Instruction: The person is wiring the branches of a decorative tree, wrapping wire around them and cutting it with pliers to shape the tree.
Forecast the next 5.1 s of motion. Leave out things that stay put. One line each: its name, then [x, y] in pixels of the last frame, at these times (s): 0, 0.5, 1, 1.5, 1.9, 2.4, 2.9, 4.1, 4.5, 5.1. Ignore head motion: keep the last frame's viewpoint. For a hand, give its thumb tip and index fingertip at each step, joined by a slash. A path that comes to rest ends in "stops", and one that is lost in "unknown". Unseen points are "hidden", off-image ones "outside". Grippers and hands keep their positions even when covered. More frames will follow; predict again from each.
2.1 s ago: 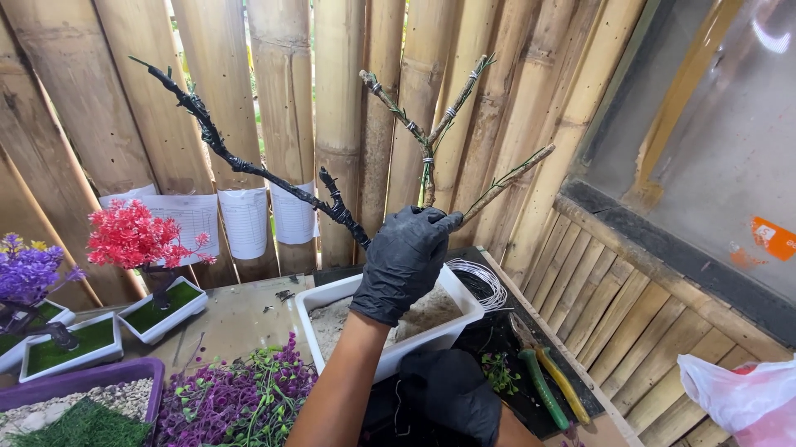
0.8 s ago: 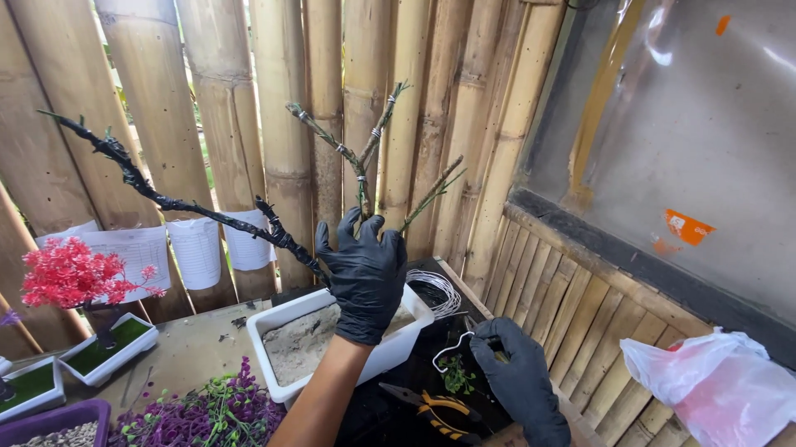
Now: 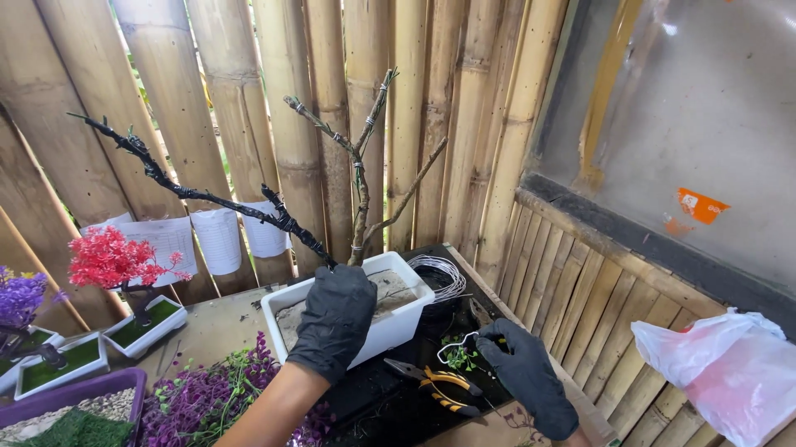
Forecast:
green-handled pliers: hidden [493, 342] [508, 324] [478, 399] [468, 410] [470, 425] [465, 442] [462, 441] [467, 445] outside
short piece of white wire: [453, 346] [436, 337] [417, 344] [412, 377] [415, 405] [407, 423] [408, 425] [403, 415] [411, 418] [414, 426]
left hand: [382, 288]/[382, 285] [435, 357]/[424, 374] [412, 362]/[415, 388] [413, 399]/[428, 414] [414, 427]/[439, 430] outside outside [392, 446]/[397, 421] [387, 442]/[394, 419] [379, 446]/[397, 420]
right hand: [481, 340]/[479, 337] [492, 338]/[502, 331] [507, 336]/[515, 344] [476, 418]/[481, 396] [478, 429]/[485, 406] [491, 419]/[480, 408] [486, 428]/[465, 415] [475, 446]/[467, 436] [485, 442]/[475, 423] outside

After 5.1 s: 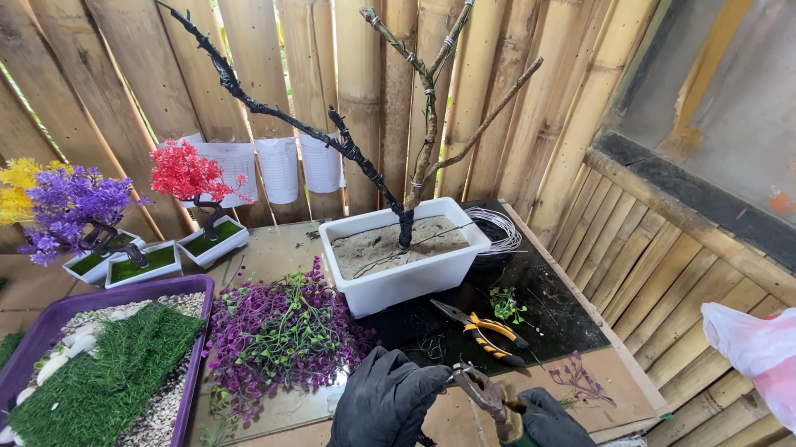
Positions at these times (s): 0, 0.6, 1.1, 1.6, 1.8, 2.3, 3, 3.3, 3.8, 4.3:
green-handled pliers: [502, 409] [497, 408] [498, 399] [494, 395] [496, 402] [496, 403] [494, 396] [482, 412] stops
short piece of white wire: [454, 371] [446, 370] [441, 357] [445, 359] [446, 361] [443, 364] [424, 384] [421, 383] [425, 389] [441, 370]
left hand: [423, 380]/[444, 360] [428, 378]/[439, 363] [419, 366]/[428, 353] [426, 376]/[437, 354] [431, 369]/[435, 353] [428, 384]/[435, 358] [429, 366]/[427, 366] [430, 367]/[429, 360] [427, 366]/[432, 359] [431, 387]/[437, 386]
right hand: [515, 410]/[504, 407] [500, 432]/[500, 422] [521, 412]/[514, 387] [507, 419]/[509, 397] [496, 427]/[497, 416] [517, 413]/[506, 406] [524, 394]/[504, 382] [503, 434]/[494, 416] [503, 434]/[495, 408] [510, 428]/[491, 417]

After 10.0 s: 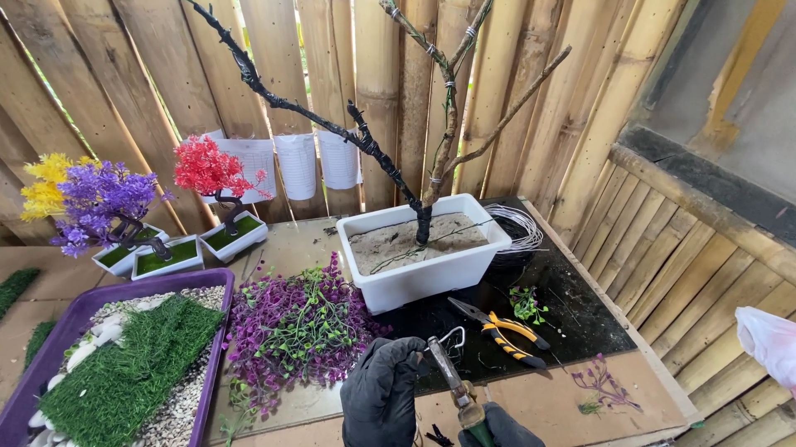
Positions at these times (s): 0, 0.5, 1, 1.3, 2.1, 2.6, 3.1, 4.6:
green-handled pliers: [466, 400] [476, 398] [479, 396] [486, 401] [482, 396] [484, 397] [473, 403] [475, 391]
short piece of white wire: [448, 337] [446, 337] [444, 342] [449, 342] [449, 337] [440, 346] [436, 345] [434, 347]
left hand: [417, 353]/[417, 340] [420, 358]/[419, 341] [425, 359]/[422, 345] [428, 360]/[429, 345] [412, 365]/[427, 336] [405, 359]/[413, 333] [419, 351]/[430, 355] [428, 368]/[430, 337]
right hand: [490, 403]/[472, 415] [507, 397]/[487, 397] [511, 398]/[493, 388] [516, 394]/[504, 396] [494, 427]/[499, 400] [498, 407]/[489, 394] [472, 431]/[479, 404] [487, 392]/[497, 379]

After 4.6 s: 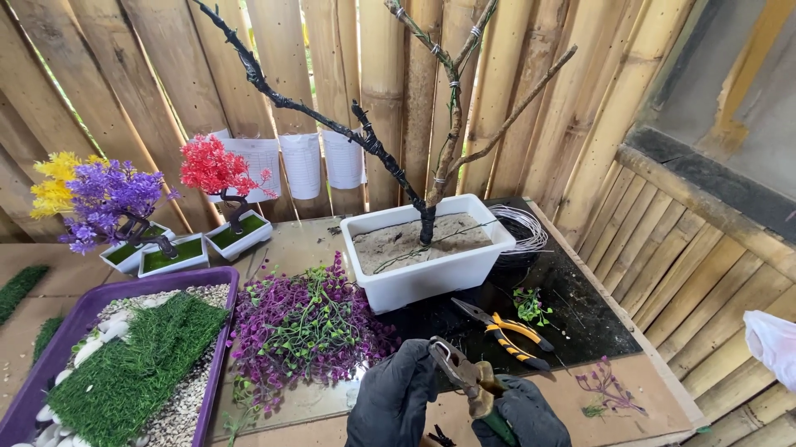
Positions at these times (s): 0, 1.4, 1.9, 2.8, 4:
green-handled pliers: [478, 391] hidden [497, 400] [499, 383] [488, 394]
left hand: [429, 366]/[431, 335] [422, 385]/[426, 356] [424, 386]/[427, 358] [422, 365]/[426, 345] [419, 356]/[423, 340]

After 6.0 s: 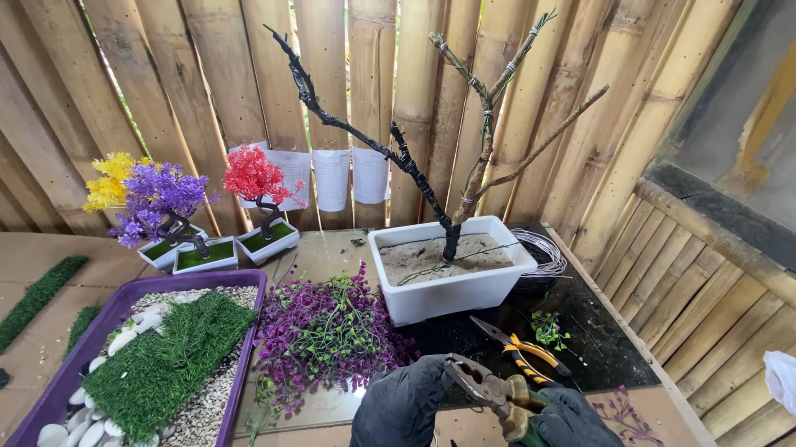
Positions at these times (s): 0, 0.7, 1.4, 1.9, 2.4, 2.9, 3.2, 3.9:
green-handled pliers: [512, 405] [516, 396] [532, 370] [544, 352] [530, 343] [540, 315] stops
short piece of white wire: [449, 361] [452, 351] [463, 337] [419, 288] [512, 152] [587, 223] [527, 229] [535, 188]
left hand: [439, 383]/[453, 350] [429, 375]/[442, 356] [441, 368]/[438, 361] [415, 300]/[413, 309] [494, 180]/[495, 187] [532, 245]/[522, 245] [469, 252]/[468, 254] [529, 197]/[525, 197]
right hand: [511, 434]/[516, 419] [508, 440]/[492, 430] unknown

